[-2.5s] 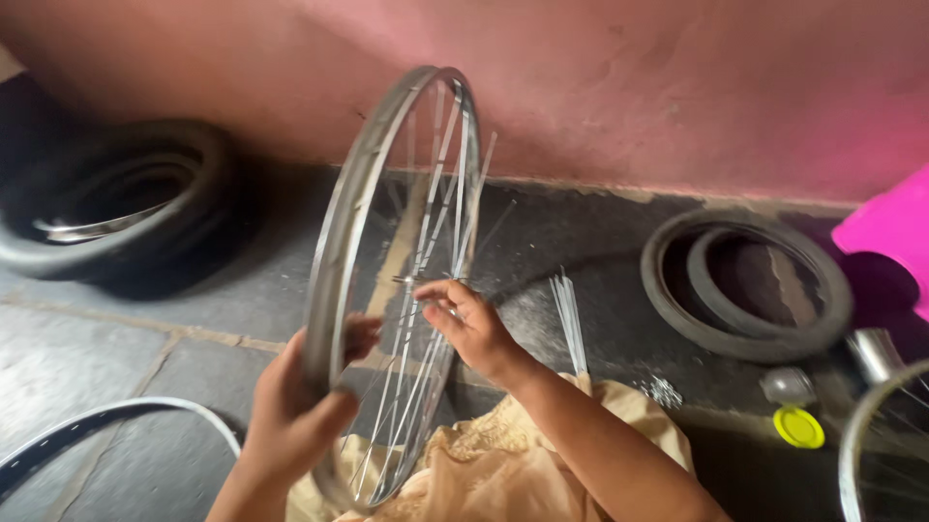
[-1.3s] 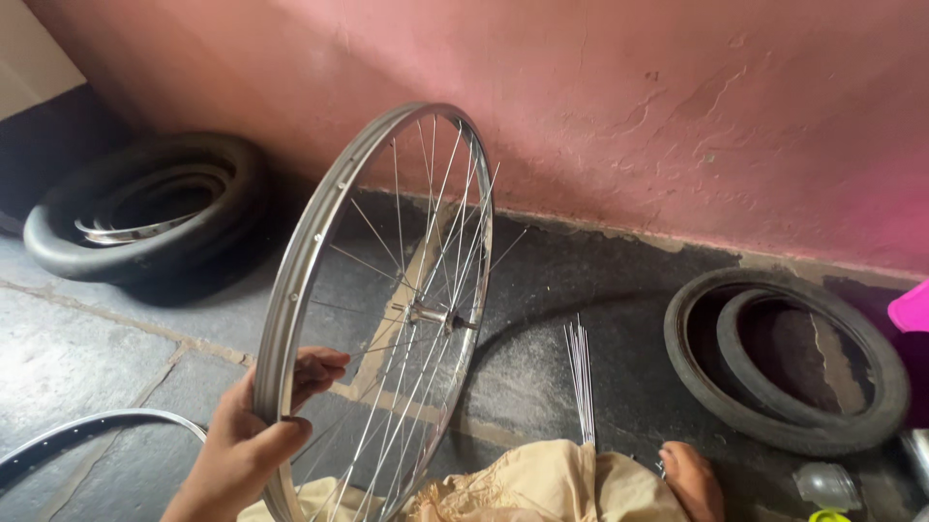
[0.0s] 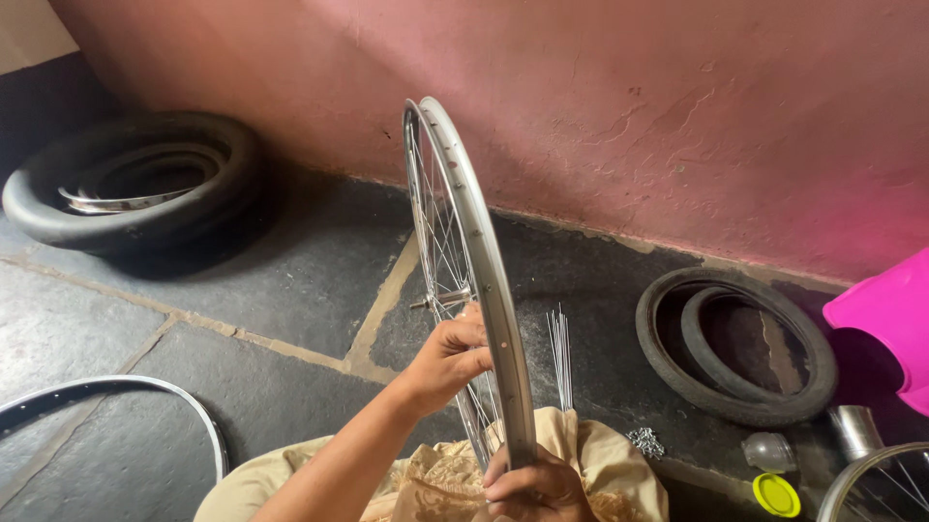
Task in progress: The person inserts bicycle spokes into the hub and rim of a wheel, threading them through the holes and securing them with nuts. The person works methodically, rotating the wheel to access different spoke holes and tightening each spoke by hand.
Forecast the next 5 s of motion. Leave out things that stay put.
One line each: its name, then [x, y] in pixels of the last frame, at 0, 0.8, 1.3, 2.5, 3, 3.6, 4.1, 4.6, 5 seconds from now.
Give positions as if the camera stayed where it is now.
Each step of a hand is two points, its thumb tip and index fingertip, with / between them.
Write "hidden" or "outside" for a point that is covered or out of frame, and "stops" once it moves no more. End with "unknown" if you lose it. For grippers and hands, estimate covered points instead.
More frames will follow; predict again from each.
silver bicycle wheel being laced: [467, 302] [474, 299] [474, 298] [459, 295] [460, 300] [457, 303] [452, 317] [445, 318] [439, 317]
small metal spoke nut: hidden [584, 414] [526, 346] [509, 342] hidden hidden hidden hidden hidden
left hand: [504, 359]/[511, 360] [512, 351]/[519, 360] [513, 348]/[524, 346] [504, 346]/[517, 336] [500, 346]/[517, 347] [490, 352]/[505, 353] [485, 352]/[499, 349] [480, 349]/[488, 355] [478, 352]/[486, 361]
right hand: [498, 511]/[495, 498] [591, 419]/[591, 402] [529, 355]/[530, 339] [519, 370]/[511, 346] [525, 439]/[529, 404] [495, 498]/[503, 434] [487, 458]/[535, 388] [494, 430]/[500, 367] [496, 427]/[502, 360]

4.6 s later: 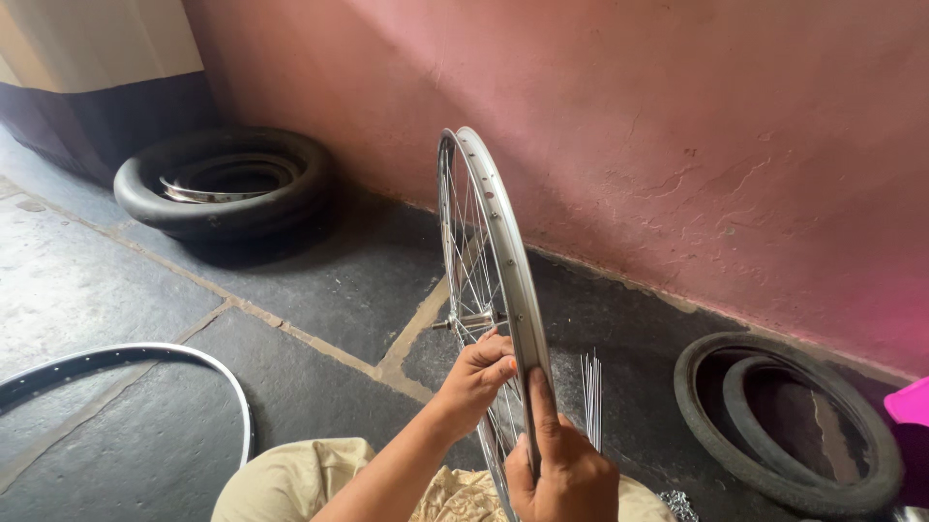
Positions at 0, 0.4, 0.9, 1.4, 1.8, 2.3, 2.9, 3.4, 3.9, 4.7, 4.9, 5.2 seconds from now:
silver bicycle wheel being laced: [492, 325] [487, 323] [482, 329] [480, 336] [496, 332] [501, 328] [496, 325] [493, 322] [428, 298] [429, 289] [436, 289] [445, 293]
thin steel spoke: hidden hidden hidden hidden hidden hidden hidden hidden hidden [542, 254] [538, 232] [564, 251]
left hand: [521, 363]/[528, 371] [520, 363]/[526, 375] [515, 353]/[524, 344] [518, 374]/[525, 356] [530, 375]/[546, 366] [531, 385]/[548, 373] [531, 382]/[549, 383] [527, 379]/[545, 380] [428, 371]/[420, 297] [358, 390]/[370, 316] [365, 390]/[380, 318] [376, 393]/[394, 322]
right hand: [527, 444]/[544, 376] [529, 442]/[546, 370] [515, 425]/[541, 362] [518, 446]/[576, 384] [524, 456]/[580, 395] [519, 464]/[576, 404] [513, 470]/[569, 410] [510, 470]/[569, 412] [454, 476]/[469, 403] [495, 287]/[497, 289] [497, 284]/[499, 284] [524, 273]/[533, 263]

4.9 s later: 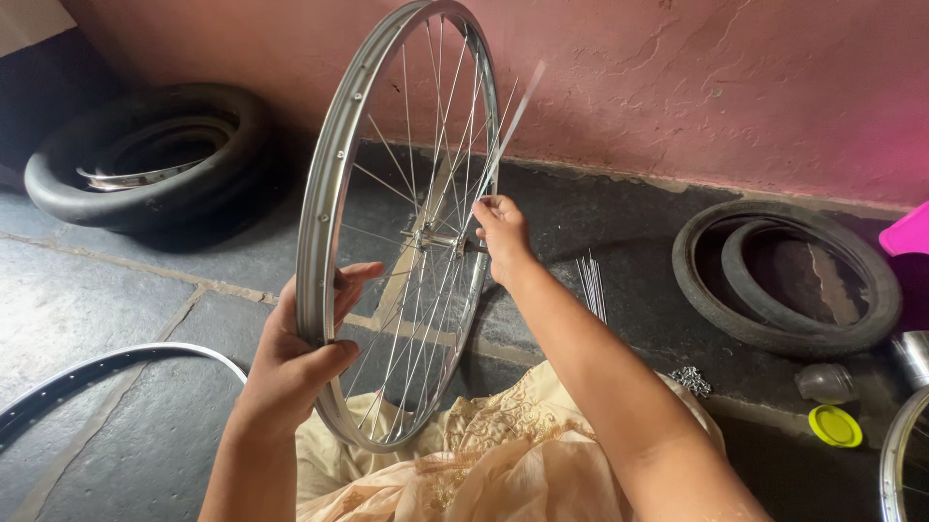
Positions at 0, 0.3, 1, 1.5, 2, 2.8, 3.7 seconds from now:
silver bicycle wheel being laced: [402, 228] [413, 231] [432, 235] [428, 232] [442, 231] [402, 232] [413, 223]
thin steel spoke: [508, 138] [540, 153] [440, 234] [414, 262] [438, 261] hidden hidden
left hand: [352, 353]/[348, 274] [365, 353]/[364, 275] [385, 363]/[387, 284] [386, 394]/[382, 333] [416, 376]/[366, 312] [361, 382]/[355, 308] [363, 372]/[367, 296]
right hand: [476, 205]/[478, 205] [501, 186]/[508, 173] [441, 236]/[435, 216] [424, 240]/[419, 237] [432, 263]/[434, 262] [582, 339]/[582, 324] [696, 388]/[700, 383]

